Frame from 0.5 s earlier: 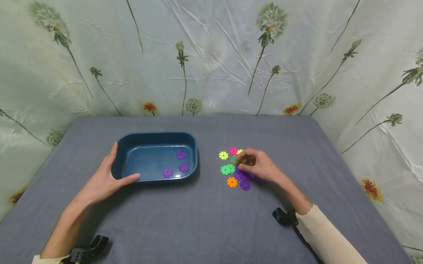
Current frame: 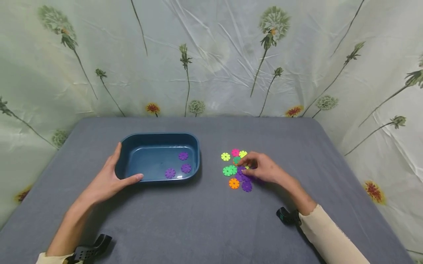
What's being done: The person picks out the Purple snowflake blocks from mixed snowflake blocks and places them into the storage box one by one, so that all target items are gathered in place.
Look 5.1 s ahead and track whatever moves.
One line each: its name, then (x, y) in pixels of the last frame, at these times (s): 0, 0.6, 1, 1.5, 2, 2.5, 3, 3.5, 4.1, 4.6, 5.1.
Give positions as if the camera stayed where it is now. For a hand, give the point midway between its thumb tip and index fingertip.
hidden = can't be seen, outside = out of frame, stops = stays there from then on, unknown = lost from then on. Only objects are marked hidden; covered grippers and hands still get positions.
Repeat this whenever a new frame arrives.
purple snowflake block: (241, 170) (238, 169) (237, 167) (232, 164) (228, 162) (220, 158) (209, 155) (199, 152) (192, 152) (185, 151) (177, 151)
right hand: (240, 171) (236, 170) (234, 167) (231, 164) (226, 161) (218, 158) (207, 155) (196, 152) (188, 151) (183, 150) (174, 151)

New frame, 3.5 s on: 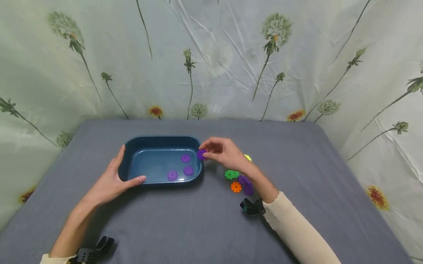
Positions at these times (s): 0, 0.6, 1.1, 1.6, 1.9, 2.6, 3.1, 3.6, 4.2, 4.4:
purple snowflake block: (202, 155) (195, 155) (188, 153) (180, 154) (177, 154) (176, 159) (177, 165) stops
right hand: (199, 154) (191, 154) (186, 153) (177, 153) (174, 154) (173, 159) (175, 162) (176, 160) (176, 159) (179, 158)

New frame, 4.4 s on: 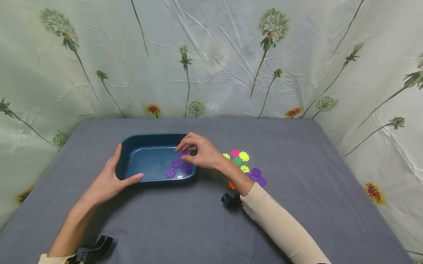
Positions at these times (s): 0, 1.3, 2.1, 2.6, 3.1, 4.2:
right hand: (176, 156) (204, 159) (221, 159) (231, 163) (238, 167) (254, 171)

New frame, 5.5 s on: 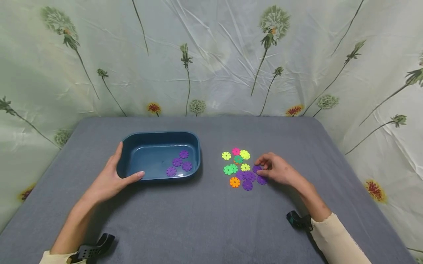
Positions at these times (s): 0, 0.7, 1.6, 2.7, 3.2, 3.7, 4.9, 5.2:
purple snowflake block: (257, 169) (255, 165) (230, 157) (205, 149) (194, 146) (180, 145) (170, 149) (169, 149)
right hand: (255, 171) (252, 165) (228, 157) (204, 148) (191, 144) (179, 145) (168, 148) (167, 148)

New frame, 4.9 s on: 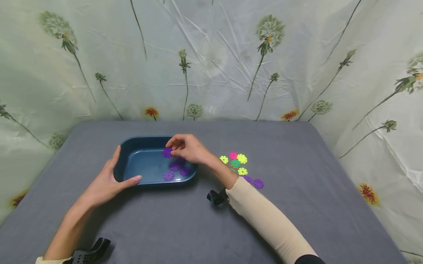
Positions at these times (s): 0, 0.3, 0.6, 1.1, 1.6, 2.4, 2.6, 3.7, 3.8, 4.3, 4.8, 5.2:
right hand: (166, 152) (165, 152) (165, 153) (169, 152) (171, 152) (172, 151) (175, 150) (197, 149) (199, 150) (209, 152) (219, 156) (226, 159)

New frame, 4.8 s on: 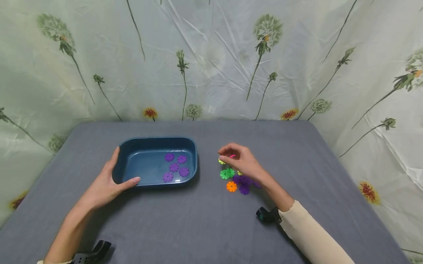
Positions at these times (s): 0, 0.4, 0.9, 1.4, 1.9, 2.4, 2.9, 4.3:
purple snowflake block: (257, 184) (257, 184) (257, 184) (257, 184) (257, 184) (257, 184) (257, 183) (243, 167)
right hand: (218, 156) (225, 159) (237, 162) (247, 164) (253, 168) (255, 180) (255, 183) (242, 166)

